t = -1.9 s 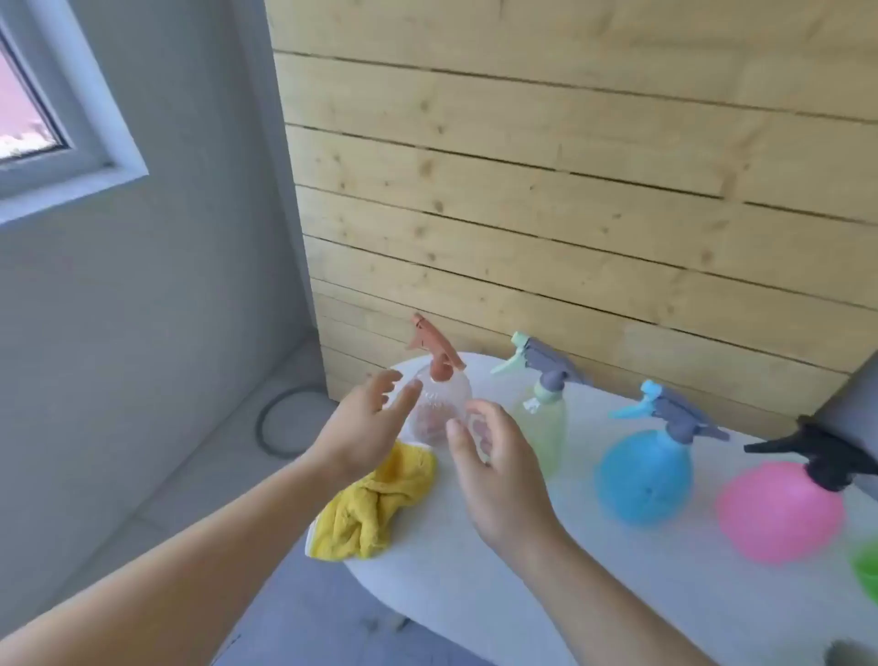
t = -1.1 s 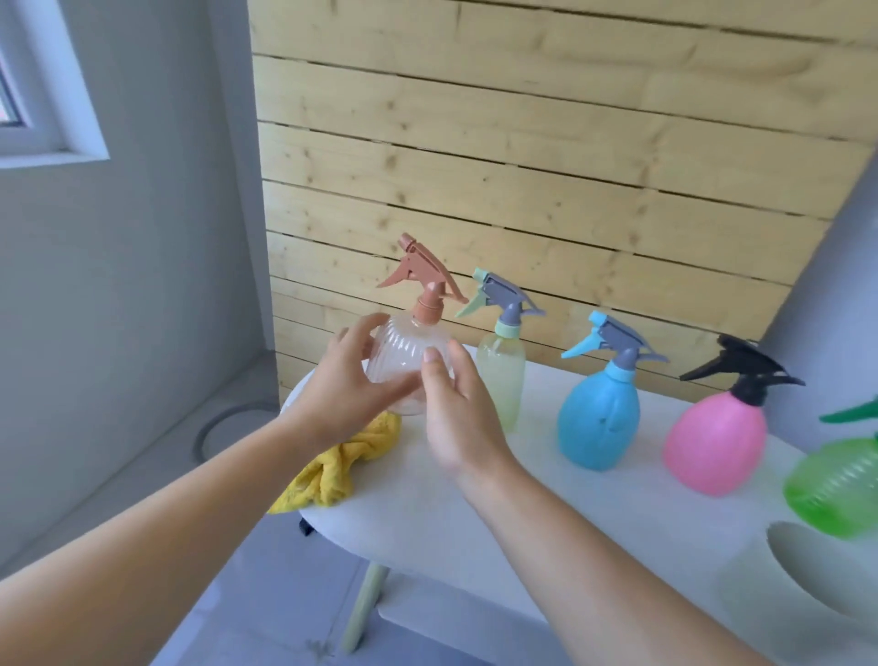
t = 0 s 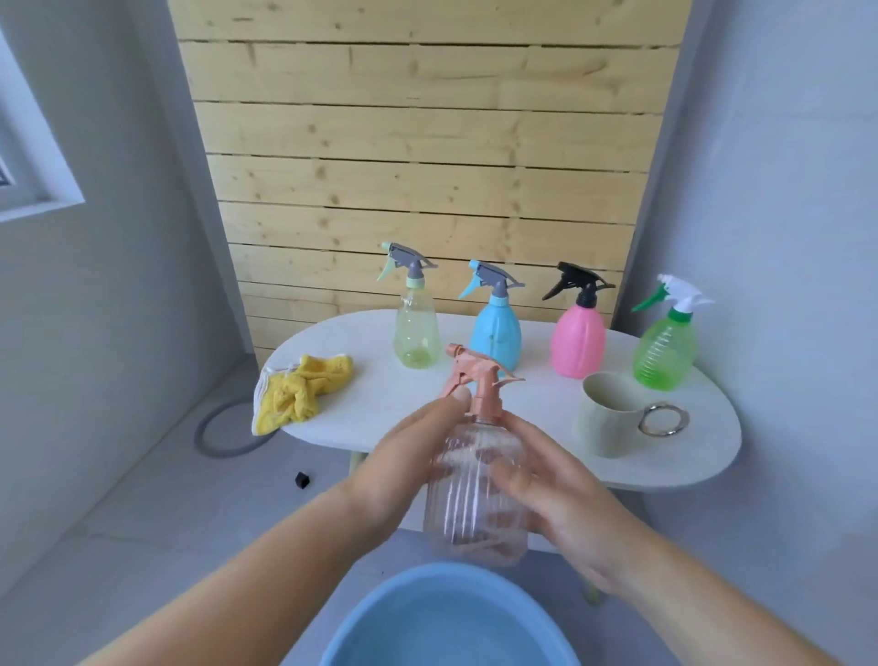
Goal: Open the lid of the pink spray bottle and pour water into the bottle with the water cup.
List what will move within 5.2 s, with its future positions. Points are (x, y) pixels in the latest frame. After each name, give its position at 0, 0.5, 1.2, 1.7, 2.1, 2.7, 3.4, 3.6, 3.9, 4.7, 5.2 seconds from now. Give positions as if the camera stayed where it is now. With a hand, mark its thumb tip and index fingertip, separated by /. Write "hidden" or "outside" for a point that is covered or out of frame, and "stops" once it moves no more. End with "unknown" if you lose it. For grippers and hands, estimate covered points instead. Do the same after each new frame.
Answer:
clear pink ribbed bottle: (476, 492) (460, 492) (466, 483) (518, 510) (518, 447) (525, 445) (518, 459) (525, 479) (535, 510) outside outside
salmon pink spray head with tube: (479, 376) (432, 377) (429, 360) (383, 293) (479, 392) (482, 407) stops
cream mug with gold ring handle: (613, 413) (613, 413) (613, 413) (613, 413) (613, 413) (613, 413) (613, 413) (613, 413) (606, 409) (482, 614) (484, 651)
left hand: (473, 390)/(498, 412) (476, 397)/(468, 405) (447, 387)/(461, 386) (415, 308)/(411, 304) (467, 398)/(457, 389) (474, 403)/(463, 378) (527, 477)/(513, 421) (537, 498)/(521, 438) (544, 537)/(526, 472) outside/(411, 601) outside/(396, 663)
right hand: (485, 459)/(479, 411) (456, 468)/(459, 461) (461, 468)/(465, 439) (488, 517)/(511, 461) (501, 452)/(523, 410) (510, 455)/(531, 412) (619, 393)/(612, 392) (652, 393)/(662, 381) (665, 413)/(659, 414) (527, 617)/(534, 643) (510, 663)/outside

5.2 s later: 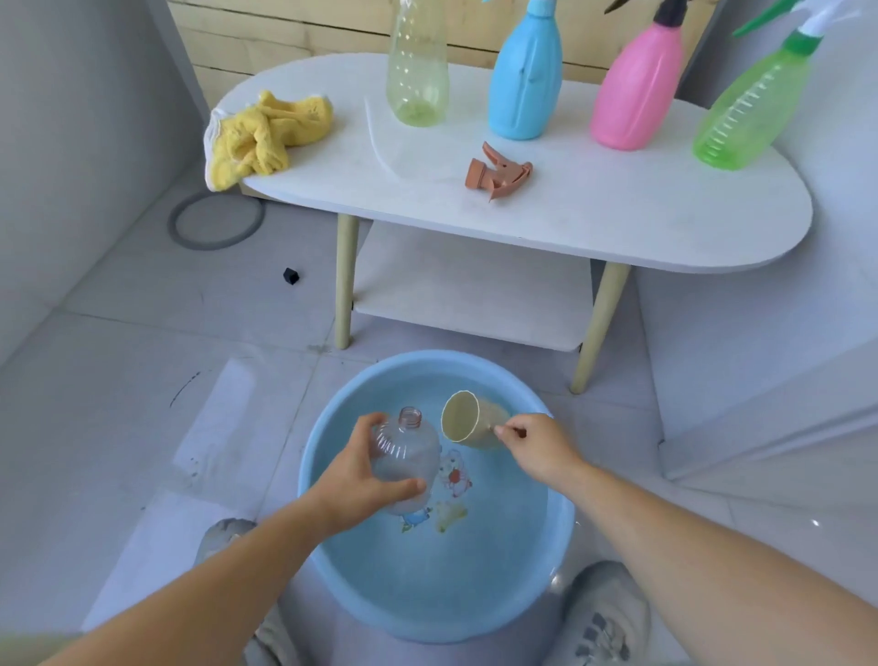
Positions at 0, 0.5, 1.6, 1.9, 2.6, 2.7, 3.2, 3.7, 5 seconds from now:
clear pink ribbed bottle: (406, 460) (399, 461) (387, 417) (402, 396) (411, 387) stops
cream mug with gold ring handle: (473, 419) (472, 421) (452, 357) (458, 318) (455, 308) (454, 309) (453, 306) (456, 302) (457, 290)
left hand: (421, 489)/(390, 421) (416, 490)/(383, 418) (401, 457)/(376, 388) (419, 442)/(386, 361) (435, 431)/(398, 343) (435, 431)/(398, 345) (434, 430)/(397, 345) (436, 430)/(397, 345) (434, 434)/(398, 353)
right hand: (498, 427)/(521, 449) (493, 438)/(508, 460) (513, 368)/(506, 387) (543, 327)/(528, 351) (541, 321)/(537, 358) (542, 319)/(538, 354) (538, 320)/(530, 339) stops

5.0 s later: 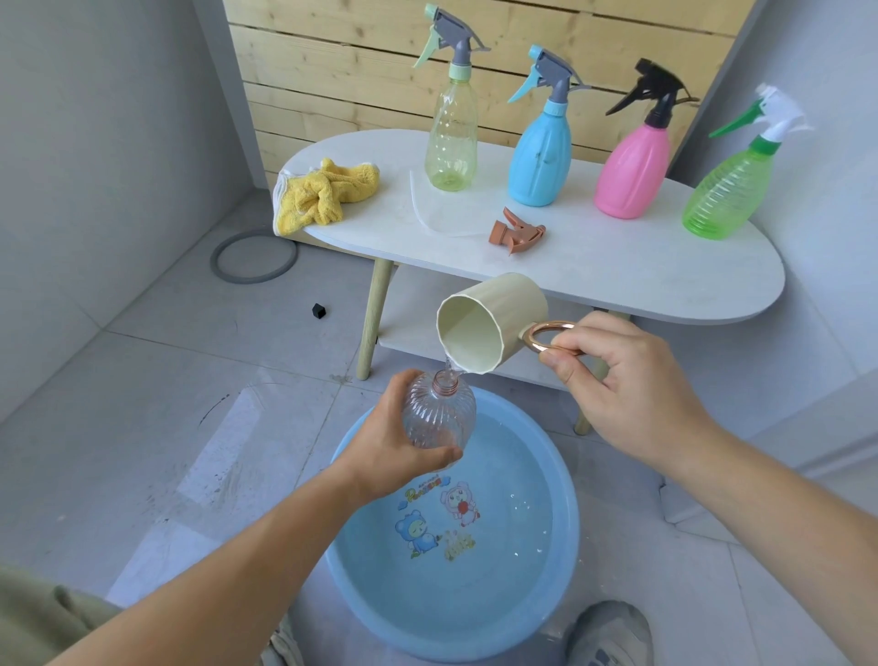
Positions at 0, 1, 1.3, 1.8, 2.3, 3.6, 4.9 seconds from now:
clear pink ribbed bottle: (439, 412) (440, 414) (438, 414) (433, 415) (423, 426) (413, 431) (430, 422)
cream mug with gold ring handle: (491, 321) (484, 317) (477, 318) (483, 328) (489, 445) (474, 443) (478, 355)
left hand: (457, 449)/(429, 377) (457, 450)/(427, 378) (458, 451)/(426, 379) (452, 451)/(422, 381) (443, 466)/(416, 398) (433, 468)/(406, 401) (450, 459)/(420, 390)
right hand: (547, 350)/(544, 362) (543, 357)/(544, 364) (536, 363)/(541, 369) (539, 353)/(531, 378) (510, 451)/(531, 473) (504, 450)/(504, 472) (529, 378)/(524, 395)

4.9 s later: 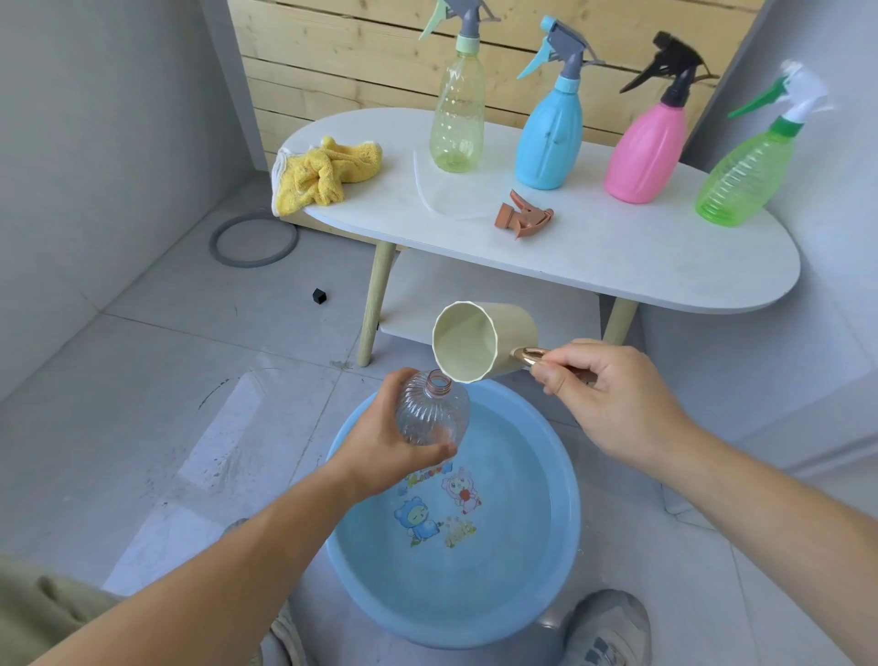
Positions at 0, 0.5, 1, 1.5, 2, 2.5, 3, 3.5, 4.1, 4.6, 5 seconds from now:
clear pink ribbed bottle: (432, 409) (433, 407) (431, 408) (430, 410) (430, 412) (430, 413) (427, 414) (419, 425) (425, 426) (422, 426) (416, 425)
cream mug with gold ring handle: (483, 341) (483, 337) (482, 332) (482, 326) (480, 319) (471, 318) (482, 333) (490, 437) (487, 441) (480, 440) (486, 405)
left hand: (452, 447)/(422, 377) (451, 444)/(420, 374) (451, 444)/(420, 374) (452, 448)/(421, 376) (450, 447)/(419, 376) (451, 449)/(418, 377) (450, 453)/(415, 380) (441, 461)/(408, 393) (441, 462)/(416, 400) (443, 462)/(411, 397) (439, 463)/(405, 393)
right hand: (536, 366)/(531, 383) (536, 364)/(529, 379) (534, 363)/(530, 379) (534, 364)/(533, 379) (533, 361)/(535, 375) (526, 368)/(530, 378) (525, 362)/(523, 380) (510, 442)/(533, 469) (501, 452)/(511, 472) (501, 446)/(510, 472) (528, 414)/(527, 433)

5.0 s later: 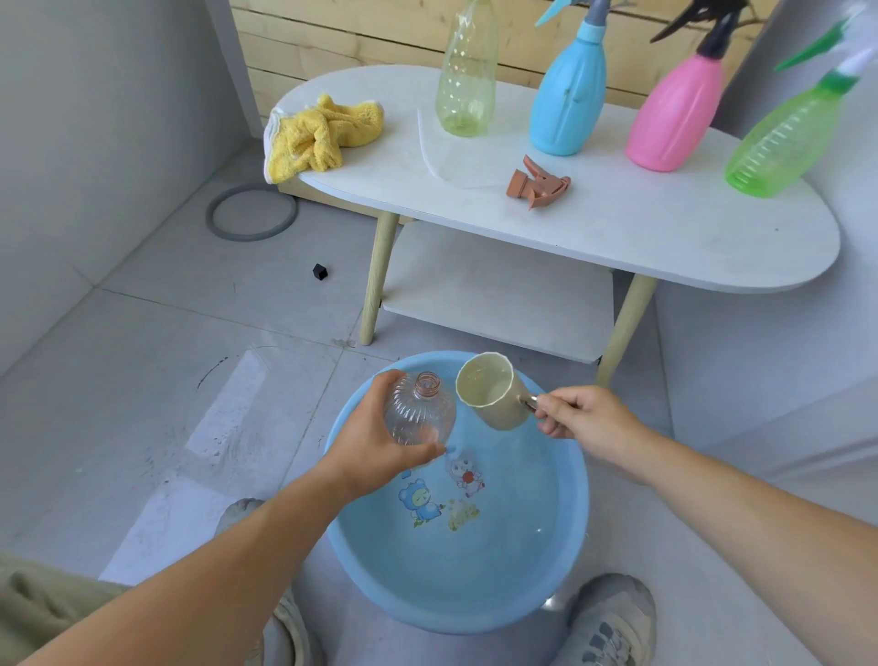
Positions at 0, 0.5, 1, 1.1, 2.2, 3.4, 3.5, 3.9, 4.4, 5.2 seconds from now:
clear pink ribbed bottle: (420, 409) (439, 409) (444, 403) (444, 403) (443, 404) (443, 407) (443, 406) (443, 408) stops
cream mug with gold ring handle: (494, 389) (504, 348) (506, 337) (505, 337) (503, 329) (504, 318) (503, 317) (497, 315) (490, 313) (511, 392)
left hand: (444, 449)/(408, 375) (459, 447)/(424, 369) (465, 441)/(429, 363) (467, 440)/(432, 364) (465, 441)/(432, 367) (464, 444)/(428, 367) (464, 445)/(428, 368) (464, 447)/(430, 369) (463, 448)/(430, 370) (458, 450)/(424, 375)
right hand: (538, 399)/(537, 419) (576, 360)/(572, 395) (569, 350)/(567, 378) (568, 350)/(565, 379) (564, 352)/(552, 366) (560, 351)/(560, 369) (563, 353)/(565, 372) (558, 354)/(559, 371) (552, 361)/(551, 374) (544, 389)/(545, 414)

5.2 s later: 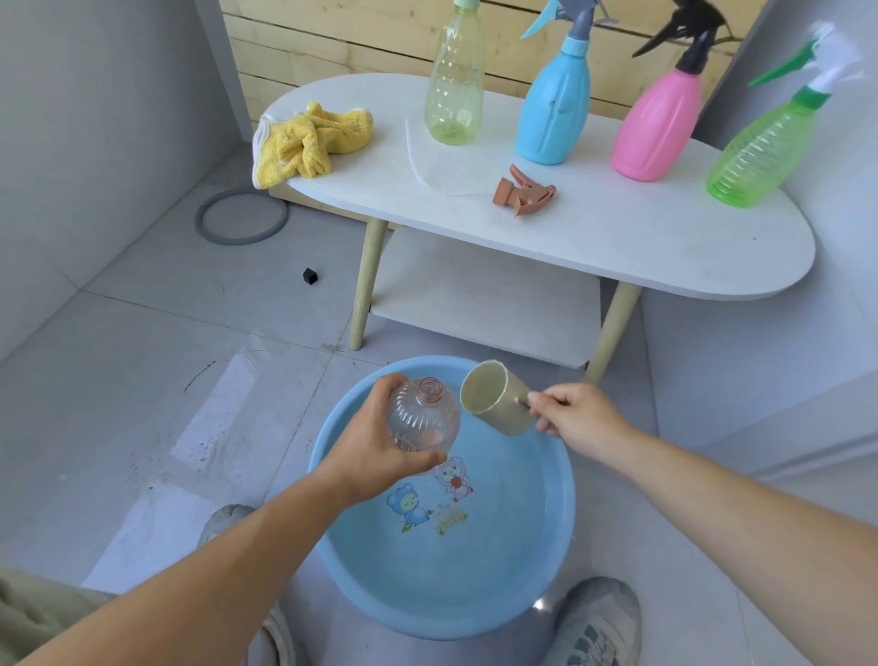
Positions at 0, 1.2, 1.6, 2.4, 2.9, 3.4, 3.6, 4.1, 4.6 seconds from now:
cream mug with gold ring handle: (497, 397) (487, 437) (479, 434) (498, 354) (481, 342) (483, 341) (483, 338) (485, 333) (483, 331)
right hand: (529, 394)/(530, 418) (504, 445)/(521, 469) (503, 437)/(506, 460) (560, 359)/(551, 380) (547, 348)/(542, 372) (543, 351)/(538, 366) stops

